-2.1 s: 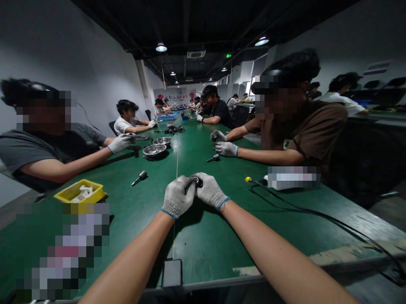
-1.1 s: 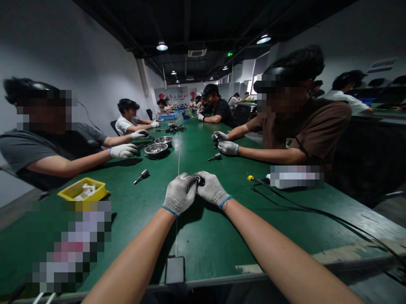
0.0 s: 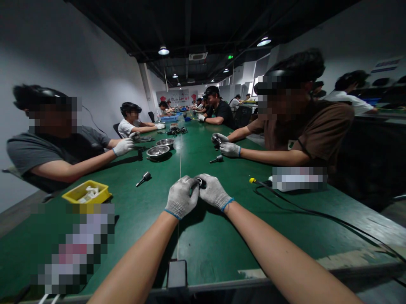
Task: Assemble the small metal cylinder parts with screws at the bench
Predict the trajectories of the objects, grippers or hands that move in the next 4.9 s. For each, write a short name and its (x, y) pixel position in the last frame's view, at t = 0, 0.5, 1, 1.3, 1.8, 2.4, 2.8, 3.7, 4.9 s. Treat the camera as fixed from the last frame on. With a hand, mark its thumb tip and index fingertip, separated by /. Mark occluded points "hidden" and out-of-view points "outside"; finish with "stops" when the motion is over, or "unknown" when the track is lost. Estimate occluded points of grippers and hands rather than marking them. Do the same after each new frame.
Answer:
dark metal cylinder part with shaft: (201, 182) (201, 182) (201, 182) (203, 180) (208, 176) (207, 177) (207, 176) (211, 174) (216, 173)
left hand: (195, 186)/(198, 184) (195, 186)/(197, 185) (196, 186)/(199, 185) (195, 184)/(198, 180) (192, 184)/(195, 184) (193, 187)/(197, 188) (201, 190)/(203, 191) (203, 191)/(205, 193) (204, 193)/(202, 195)
right hand: (196, 186)/(191, 182) (196, 186)/(191, 183) (198, 186)/(192, 183) (199, 185)/(195, 181) (202, 180)/(200, 180) (200, 180)/(200, 180) (197, 175)/(200, 181) (200, 169)/(203, 177) (208, 167)/(209, 177)

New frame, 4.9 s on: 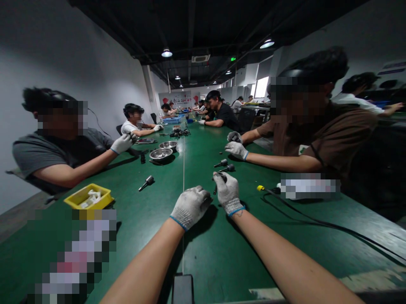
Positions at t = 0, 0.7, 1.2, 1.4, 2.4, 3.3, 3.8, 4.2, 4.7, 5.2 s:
dark metal cylinder part with shaft: (221, 179) (216, 181) (213, 182) (213, 183) (209, 187) (207, 187) stops
left hand: (209, 199)/(207, 201) (207, 203)/(206, 176) (206, 201)/(208, 176) (206, 201)/(208, 178) (206, 202)/(213, 184) (200, 197)/(205, 179) (195, 191)/(200, 175) stops
right hand: (214, 172)/(214, 183) (208, 175)/(211, 185) (206, 180)/(209, 188) (206, 181)/(209, 189) (200, 187)/(204, 192) (198, 191)/(198, 188) (200, 193)/(196, 195) stops

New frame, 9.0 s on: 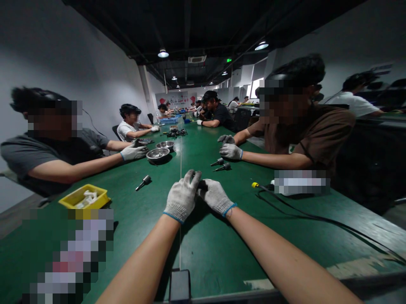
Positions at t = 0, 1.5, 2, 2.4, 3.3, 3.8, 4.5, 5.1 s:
dark metal cylinder part with shaft: (202, 185) (202, 186) (200, 187) (200, 185) (192, 180) (156, 180) (155, 183) (155, 186)
left hand: (193, 190)/(199, 173) (193, 187)/(196, 171) (192, 189)/(193, 171) (192, 188)/(196, 172) (197, 181)/(196, 176) (157, 180)/(154, 182) (161, 183)/(155, 178) (190, 192)/(190, 191)
right hand: (196, 189)/(193, 190) (197, 190)/(193, 191) (197, 188)/(194, 190) (196, 189)/(193, 190) (195, 187)/(193, 187) (226, 171)/(226, 167) (222, 167)/(228, 168) (220, 164)/(221, 162)

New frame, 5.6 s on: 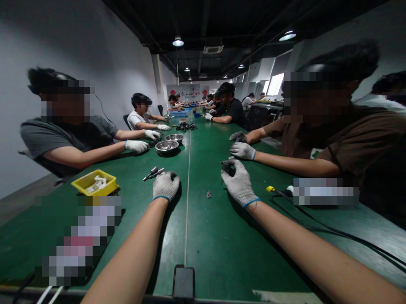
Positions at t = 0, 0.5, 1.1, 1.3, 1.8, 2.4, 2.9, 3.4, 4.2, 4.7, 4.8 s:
dark metal cylinder part with shaft: (228, 168) (227, 175) (226, 176) (226, 177) (226, 177) (226, 178) (225, 177) (223, 179) (221, 180) (218, 185) (217, 185)
left hand: (177, 177)/(176, 178) (202, 188)/(205, 185) (207, 196)/(206, 197) (205, 194)/(206, 196) (207, 195)/(207, 195) (207, 195)/(208, 195) (205, 193)/(209, 192) (199, 191)/(202, 191) (200, 191)/(201, 192) (211, 185)/(214, 183) (210, 185)/(213, 183)
right hand: (224, 170)/(224, 165) (221, 178)/(223, 165) (221, 182)/(219, 168) (221, 182)/(218, 170) (220, 182)/(219, 169) (218, 181)/(218, 170) (217, 181)/(217, 169) (214, 183)/(215, 174) (215, 185)/(214, 174) (216, 192)/(208, 180) (215, 192)/(207, 180)

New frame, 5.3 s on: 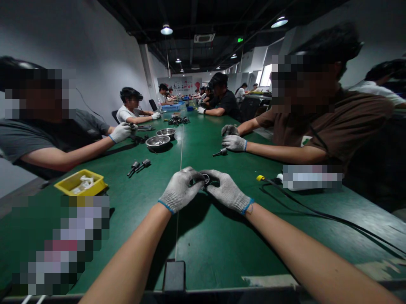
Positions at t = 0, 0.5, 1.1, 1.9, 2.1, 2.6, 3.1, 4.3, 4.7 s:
left hand: (201, 182)/(206, 181) (202, 176)/(204, 178) (202, 177)/(205, 178) (206, 179)/(199, 181) (207, 179)/(200, 182) (207, 178)/(200, 182) (205, 179)/(200, 181) (203, 174)/(204, 174) (204, 170)/(202, 174)

